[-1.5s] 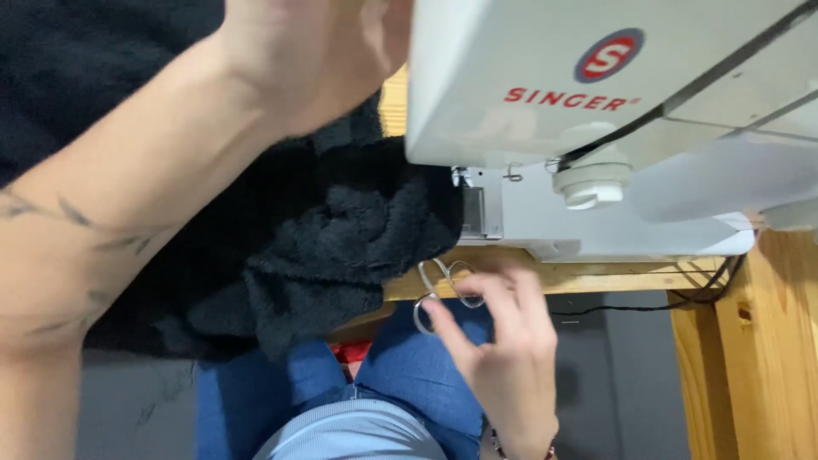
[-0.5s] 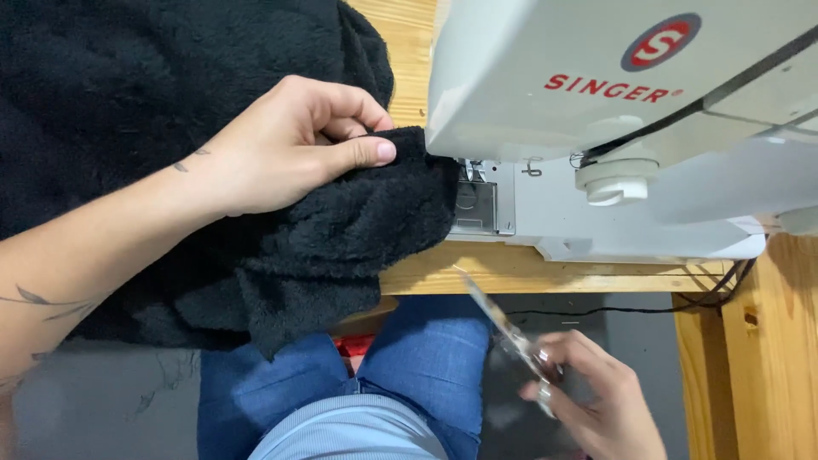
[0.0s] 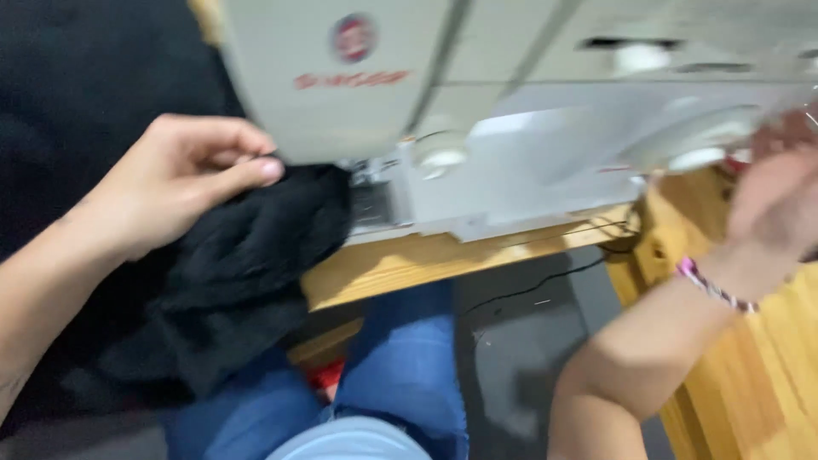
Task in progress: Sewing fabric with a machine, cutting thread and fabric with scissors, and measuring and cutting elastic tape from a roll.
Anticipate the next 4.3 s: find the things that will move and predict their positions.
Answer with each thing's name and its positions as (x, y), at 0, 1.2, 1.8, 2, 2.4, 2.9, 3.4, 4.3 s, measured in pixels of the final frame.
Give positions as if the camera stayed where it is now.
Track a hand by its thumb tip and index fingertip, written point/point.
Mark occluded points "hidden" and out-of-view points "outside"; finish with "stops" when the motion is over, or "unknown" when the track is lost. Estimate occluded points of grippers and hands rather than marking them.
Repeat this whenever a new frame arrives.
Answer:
black plush fabric: (153, 262) outside outside outside outside outside outside outside
silver scissors: (808, 118) (612, 261) (308, 304) (313, 354) (272, 386) (294, 340) (315, 337) (316, 376)
left hand: (281, 173)/(282, 171) (59, 307)/(60, 293) (75, 366)/(34, 401) (32, 357)/outside outside/(58, 373) (123, 389)/(146, 402) (135, 394)/(179, 369) (154, 406)/(202, 339)
right hand: outside (631, 254)/(619, 245) (248, 379)/(261, 341) (270, 422)/(279, 380) outside/(307, 410) (266, 403)/(298, 363) (304, 401)/(345, 378) (355, 455)/(357, 373)

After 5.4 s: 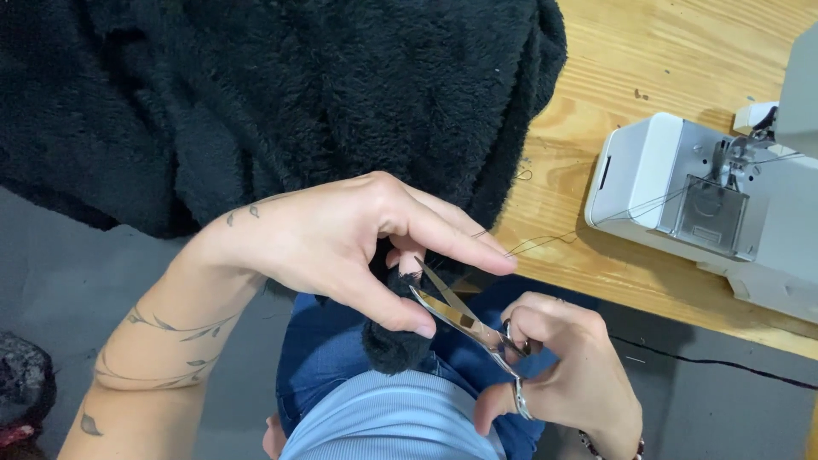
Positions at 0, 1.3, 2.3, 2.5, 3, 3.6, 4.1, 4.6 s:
black plush fabric: (288, 109) (287, 99) (235, 87) (229, 79) (185, 85) (189, 82) (189, 76) (182, 75)
silver scissors: (476, 330) (525, 333) (589, 313) (582, 310) (564, 317) (573, 318) (578, 320) (565, 327)
left hand: (432, 333)/(512, 274) (427, 340)/(506, 237) (575, 293)/(637, 268) (597, 290)/(663, 270) (581, 278)/(643, 258) (593, 281)/(665, 263) (596, 286)/(668, 269) (548, 280)/(618, 267)
right hand: (467, 407)/(536, 362) (495, 421)/(567, 366) (540, 403)/(677, 344) (539, 407)/(669, 330) (533, 416)/(622, 349) (531, 413)/(637, 364) (543, 402)/(642, 375) (540, 411)/(639, 381)

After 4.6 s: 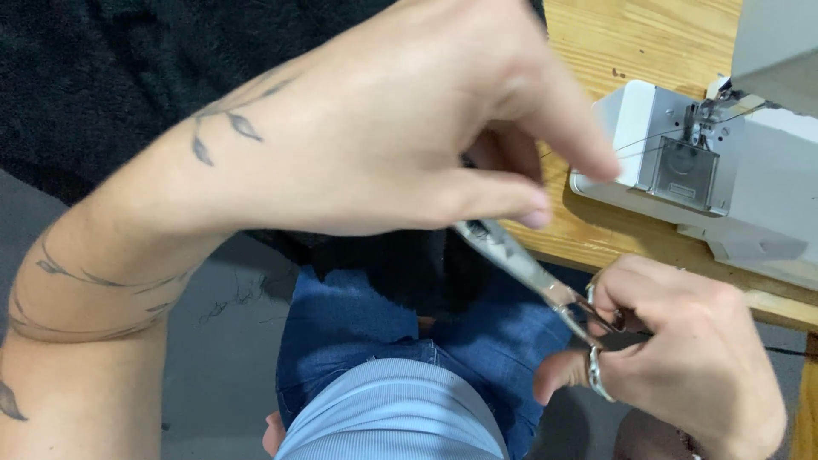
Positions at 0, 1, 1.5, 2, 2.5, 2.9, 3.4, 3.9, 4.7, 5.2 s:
black plush fabric: (179, 64) (349, 103) (349, 103) (310, 105) (292, 96) (308, 95) (306, 95) (302, 88) (268, 49) (287, 47)
silver scissors: (552, 291) (591, 263) (611, 247) (562, 207) (545, 156) stops
left hand: (527, 214)/(588, 194) (73, 399)/(79, 382) (312, 299)/(286, 257) (463, 263)/(457, 238) (452, 203)/(442, 216) (483, 236)/(465, 220) (475, 232)/(460, 219) (465, 235)/(452, 222) (321, 168)/(259, 75) (315, 104)/(243, 2)

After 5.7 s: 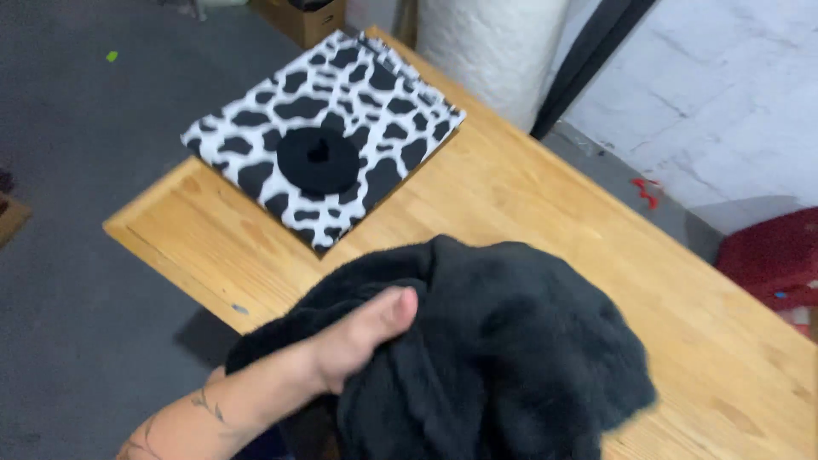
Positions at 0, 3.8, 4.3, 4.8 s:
black plush fabric: (473, 351) hidden hidden (508, 144)

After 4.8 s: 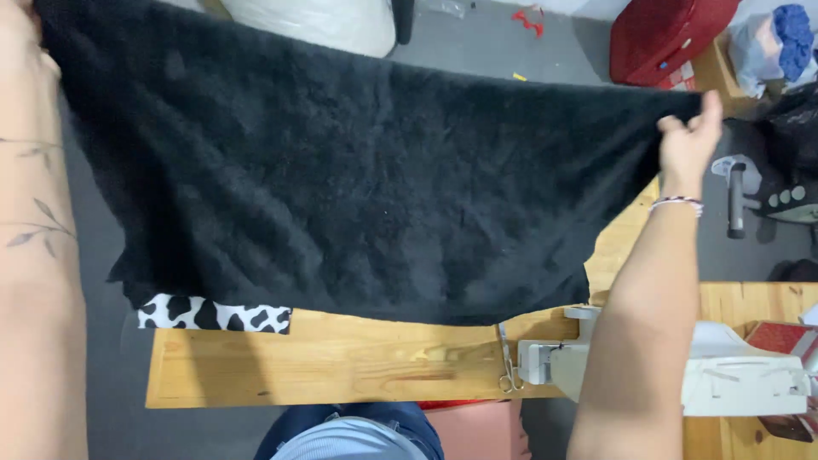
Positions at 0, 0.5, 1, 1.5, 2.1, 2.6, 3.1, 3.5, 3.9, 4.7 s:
black plush fabric: (364, 185) (367, 214) (360, 209) (373, 207) (388, 207) (389, 213) (376, 217) (338, 168) (360, 201) (367, 198)
left hand: outside (181, 235)/(153, 232) (128, 261)/(110, 268) (66, 269)/(72, 281) (132, 282)/(131, 289) (133, 279)/(145, 297) (98, 270)/(90, 271) outside (41, 241)/(39, 248) (72, 255)/(66, 254)
right hand: (667, 117)/(714, 87) (572, 257)/(574, 258) (574, 283)/(581, 287) (611, 308)/(618, 306) (556, 300)/(559, 283) (609, 281)/(638, 278) (594, 268)/(607, 283) (768, 218)/(764, 244) (713, 270)/(698, 277) (647, 253)/(666, 268)

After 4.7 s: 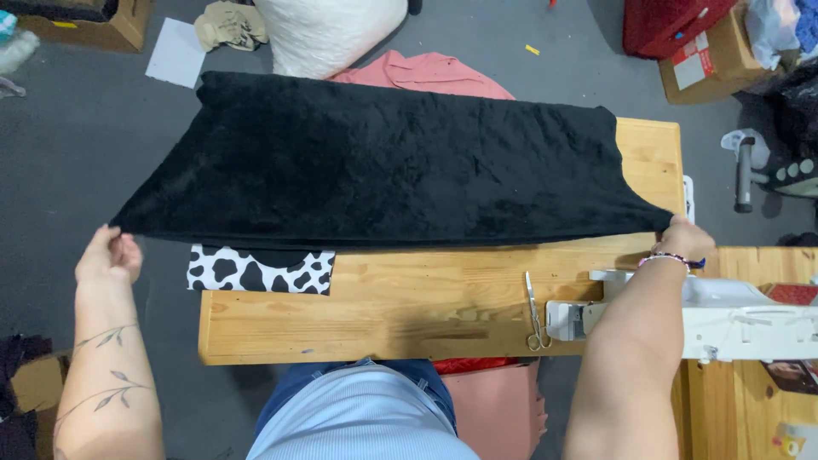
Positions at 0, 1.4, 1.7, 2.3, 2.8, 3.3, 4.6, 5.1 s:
black plush fabric: (403, 166) (395, 146) (512, 63) (474, 114) (475, 161) (426, 227) (382, 186) (395, 197)
left hand: (118, 224)/(111, 224) (400, 266)/(403, 240) (342, 192)/(351, 193) unknown
right hand: (671, 219)/(688, 232) (415, 85)/(426, 79) outside outside (787, 272)/(751, 287) (549, 309)/(543, 325) (407, 204)/(411, 185) (452, 183)/(459, 180)

